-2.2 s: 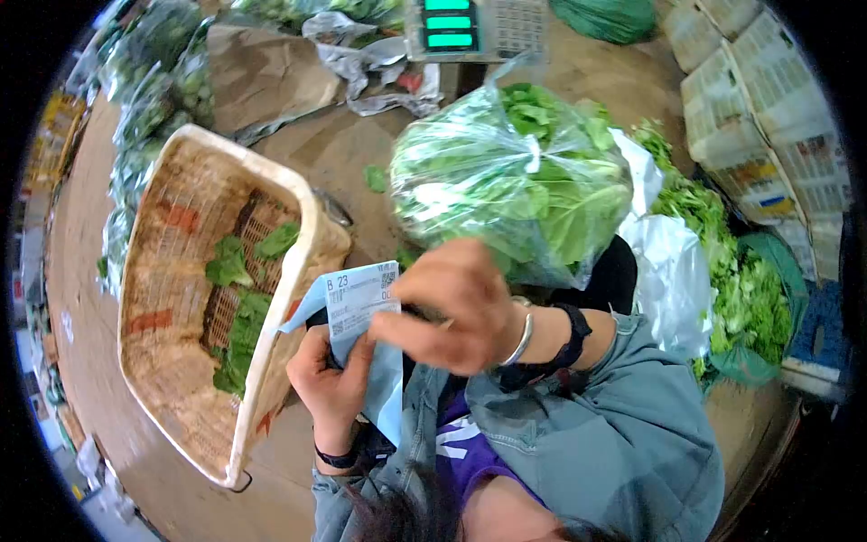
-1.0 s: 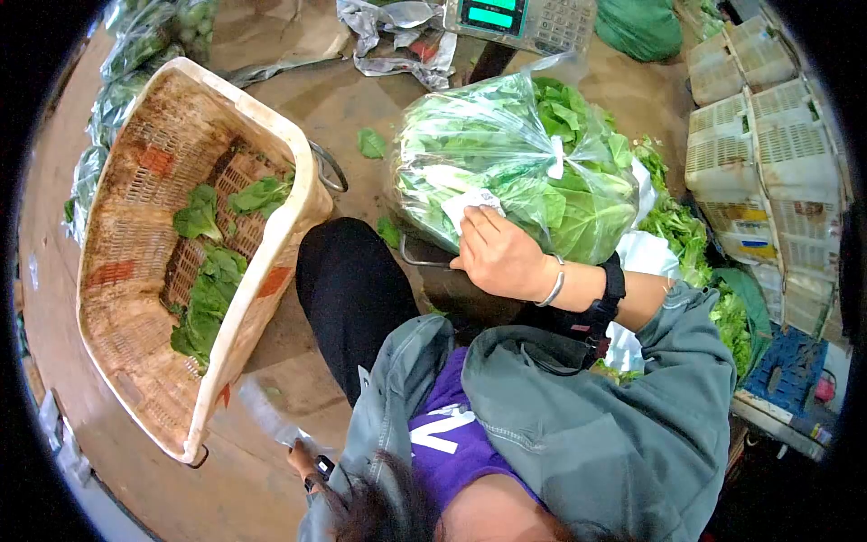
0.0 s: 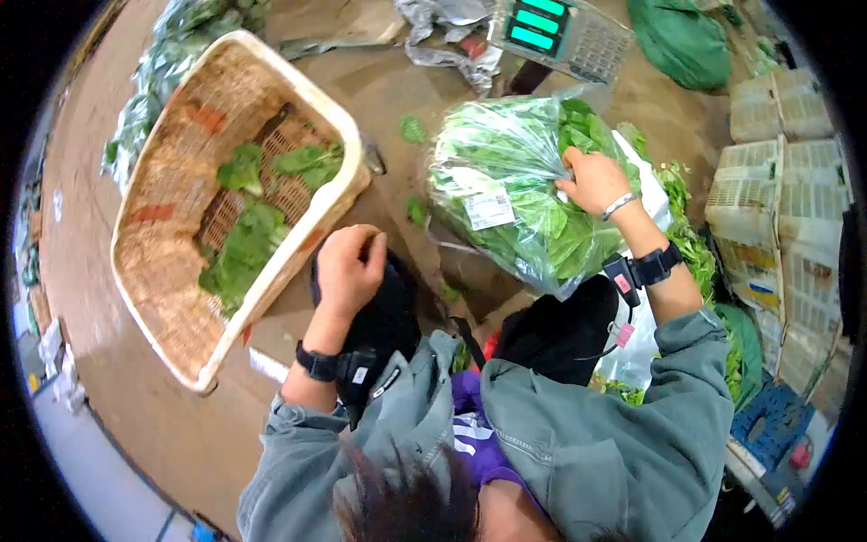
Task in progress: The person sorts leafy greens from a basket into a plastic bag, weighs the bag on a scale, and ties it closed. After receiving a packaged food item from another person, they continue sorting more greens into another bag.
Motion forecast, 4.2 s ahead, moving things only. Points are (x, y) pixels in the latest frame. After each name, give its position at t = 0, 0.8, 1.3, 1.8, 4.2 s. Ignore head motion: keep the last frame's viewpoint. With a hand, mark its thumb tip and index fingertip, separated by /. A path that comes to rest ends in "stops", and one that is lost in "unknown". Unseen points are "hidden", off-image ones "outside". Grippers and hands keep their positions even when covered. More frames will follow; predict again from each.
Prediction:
clear bag filled with leafy greens: (528, 190) (399, 382) hidden (83, 139) hidden
white printed label: (489, 209) (201, 377) hidden hidden hidden
left hand: (381, 235)/(375, 230) (256, 484)/(262, 484) (227, 503)/(235, 501) (232, 446)/(243, 445) (252, 303)/(237, 272)

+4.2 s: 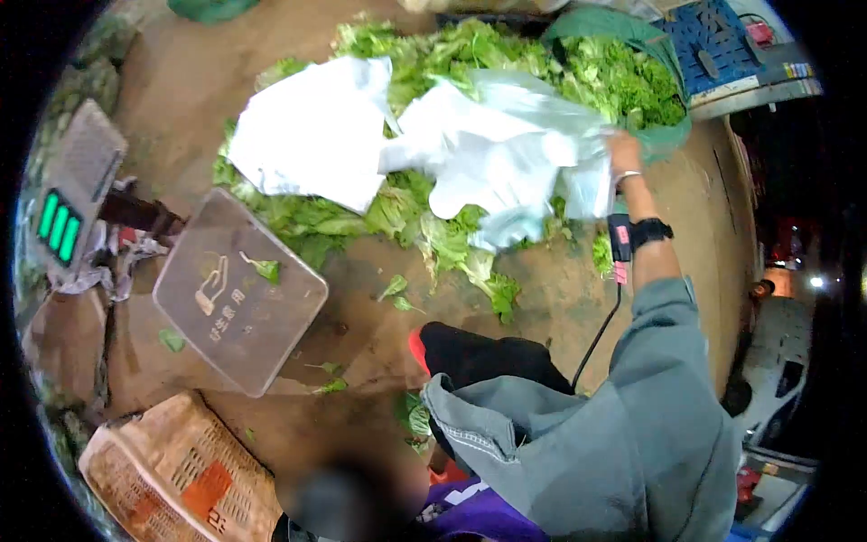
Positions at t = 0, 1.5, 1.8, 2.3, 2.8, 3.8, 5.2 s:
empty clear plastic bag: (549, 156) outside outside (417, 521) outside (392, 526) (269, 525)
left hand: outside/(219, 541) outside outside outside/(395, 539) outside outside outside
right hand: (590, 143)/(591, 143) outside outside/(447, 527) (385, 515)/(371, 506) outside/(425, 540) (460, 441)/(441, 419) (98, 162)/(114, 155)

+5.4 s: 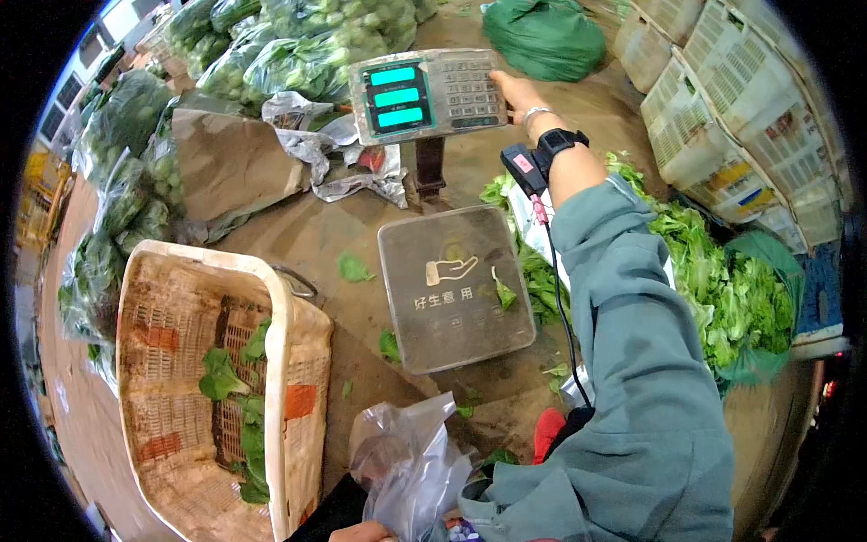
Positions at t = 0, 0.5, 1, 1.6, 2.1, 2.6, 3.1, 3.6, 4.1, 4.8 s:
empty clear plastic bag: (410, 466) (404, 456) (406, 460) (404, 460) (406, 469) (434, 531) (478, 479) (480, 473) (500, 495) (475, 481)
left hand: (389, 539)/outside (392, 536)/outside (396, 534)/(387, 541) (394, 537)/outside (395, 539)/outside outside (319, 499)/(315, 477) (365, 504)/(353, 489) (481, 539)/(494, 528) (361, 501)/(350, 498)
right hand: (484, 64)/(482, 73) (477, 62)/(481, 71) (485, 79)/(482, 91) (490, 91)/(484, 97) (482, 93)/(505, 81) (489, 501)/(488, 497) (625, 444)/(618, 434) (615, 440)/(611, 424) (501, 498)/(499, 485) (551, 457)/(551, 444)

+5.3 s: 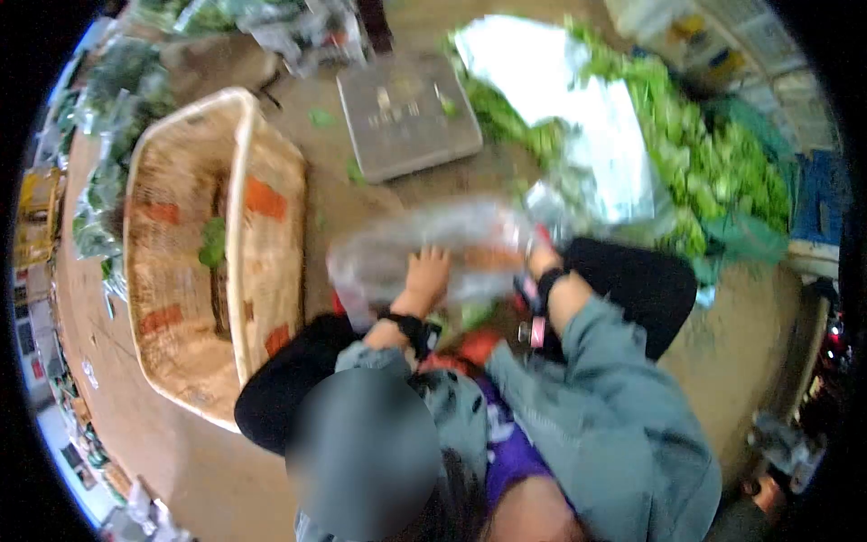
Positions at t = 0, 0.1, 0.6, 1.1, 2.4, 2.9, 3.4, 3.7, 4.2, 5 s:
empty clear plastic bag: (436, 255) (451, 223) (445, 219) (427, 207) (437, 217) stops
bunch of leafy greens: (213, 241) (213, 241) (213, 241) (213, 241) hidden hidden hidden (201, 231) (212, 266) hidden
left hand: (438, 257)/(440, 241) (423, 274)/(422, 256) (404, 192)/(386, 188) (442, 252)/(442, 252) unknown
right hand: (520, 225)/(520, 223) (510, 191)/(503, 183) (494, 261)/(487, 249) (443, 178)/(457, 166) unknown

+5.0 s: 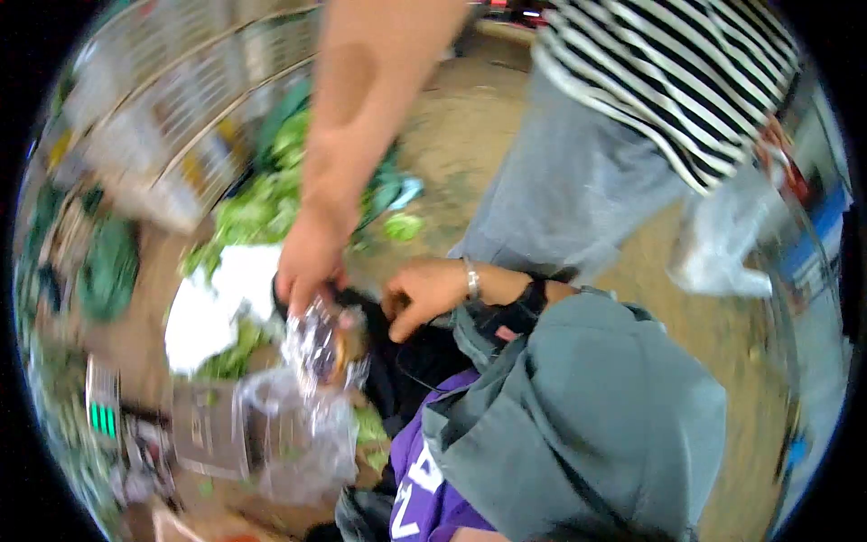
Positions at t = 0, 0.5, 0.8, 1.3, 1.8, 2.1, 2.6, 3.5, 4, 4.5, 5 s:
packaged bread snack: (327, 346) (395, 403) (384, 386) (374, 218) (329, 232) (314, 184) stops
bunch of leafy greens: hidden hidden outside outside (252, 505) (255, 483) (238, 399) (264, 472) outside outside (169, 522)
small leafy green plant: (262, 538) (262, 538) (262, 538) (262, 538) (262, 538) (262, 538) (262, 538) (262, 538) (262, 538) (268, 528) (274, 518)

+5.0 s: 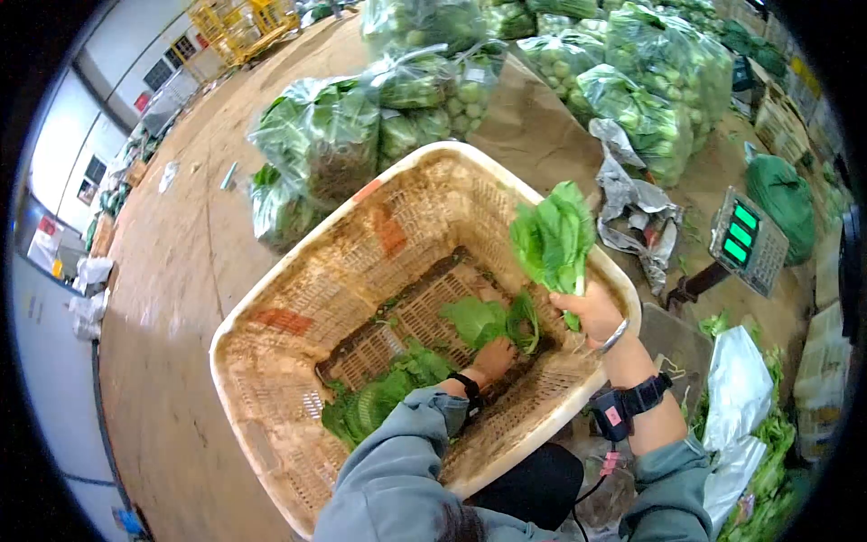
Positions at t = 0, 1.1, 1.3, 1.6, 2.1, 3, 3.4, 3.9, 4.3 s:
bunch of leafy greens: (555, 244) (555, 249) (558, 247) (558, 260) (557, 255) (460, 364) (483, 289) (452, 355) (453, 357)
small leafy green plant: (490, 321) (496, 320) (483, 334) (466, 338) (462, 310) (431, 372) hidden hidden hidden
left hand: (506, 358)/(510, 346) (509, 369)/(532, 346) (497, 381)/(516, 347) (465, 309)/(460, 298) (467, 321)/(447, 298) (495, 399)/(502, 354) (424, 447)/(420, 449) (391, 417)/(390, 422) (429, 417)/(432, 424)
right hand: (548, 292)/(547, 287) (555, 290)/(547, 282) (558, 289)/(549, 278) (561, 288)/(551, 282) (550, 286)/(543, 286) (499, 405)/(497, 380) (498, 314)/(496, 315) (458, 381)/(468, 370) (447, 392)/(466, 376)

